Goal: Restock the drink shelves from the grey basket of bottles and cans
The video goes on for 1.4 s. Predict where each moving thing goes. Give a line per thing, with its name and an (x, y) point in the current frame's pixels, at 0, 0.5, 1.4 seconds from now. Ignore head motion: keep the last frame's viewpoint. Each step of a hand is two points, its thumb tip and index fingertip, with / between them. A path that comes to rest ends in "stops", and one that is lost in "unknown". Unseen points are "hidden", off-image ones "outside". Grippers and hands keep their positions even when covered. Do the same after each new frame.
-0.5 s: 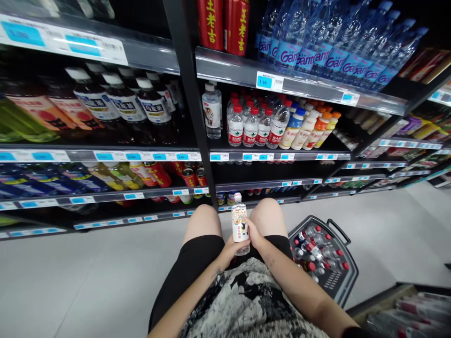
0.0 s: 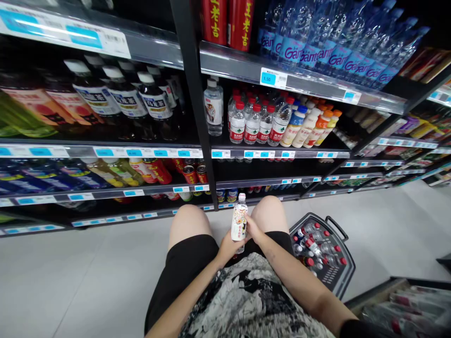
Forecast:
clear bottle with white and orange illustrated label: (240, 223) (230, 231) (245, 188)
left hand: (246, 239)/(242, 229) (205, 239)/(203, 227) (196, 211)/(184, 209)
right hand: (243, 213)/(236, 216) (224, 242)/(228, 227) (242, 182)/(247, 183)

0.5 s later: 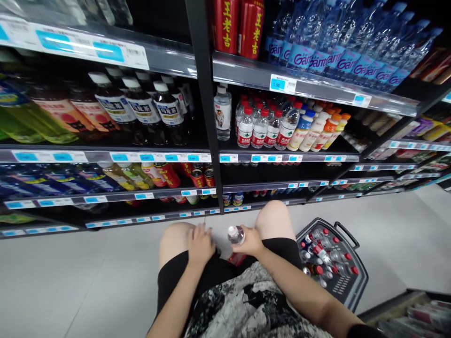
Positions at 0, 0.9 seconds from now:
clear bottle with white and orange illustrated label: (237, 236) (253, 192)
left hand: (213, 243)/(211, 231) (204, 215)/(192, 212)
right hand: (232, 247)/(236, 232) (250, 186)/(254, 187)

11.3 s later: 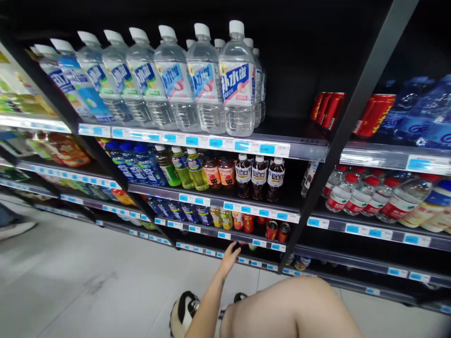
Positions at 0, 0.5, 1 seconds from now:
left hand: (241, 247)/(237, 242) (198, 265)/(198, 258) (316, 280)/(306, 262)

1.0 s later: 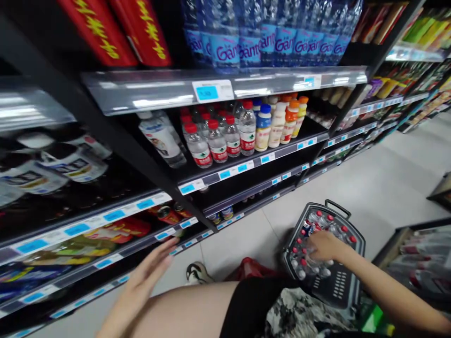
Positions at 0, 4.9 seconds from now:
left hand: (173, 260)/(176, 243) (272, 250)/(266, 246)

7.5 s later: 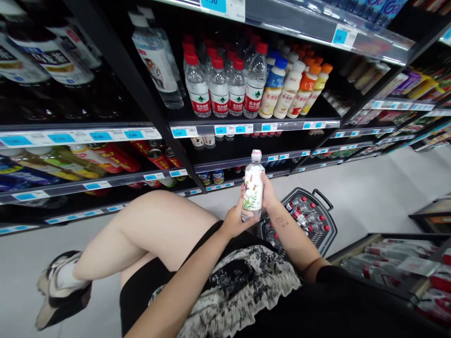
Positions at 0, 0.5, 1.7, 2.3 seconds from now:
clear bottle with blue bird label: (253, 187) (243, 182) (243, 188) (224, 156)
left hand: (258, 219)/(253, 199) (255, 210)/(246, 200) (254, 211)/(243, 203) (248, 222)/(245, 216)

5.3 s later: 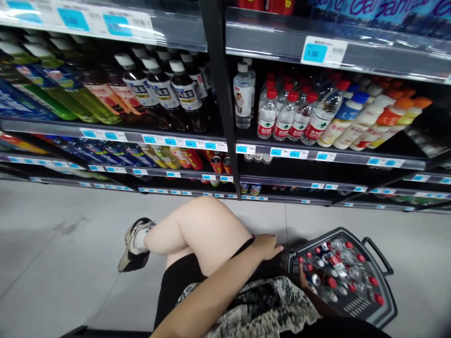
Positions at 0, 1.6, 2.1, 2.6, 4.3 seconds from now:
clear bottle with white label and red lettering: hidden hidden hidden (303, 275) (276, 228)
left hand: (284, 248)/(276, 243) (274, 235)/(270, 232) (274, 235)/(269, 233) (273, 236)/(269, 231) (268, 259)/(284, 250)

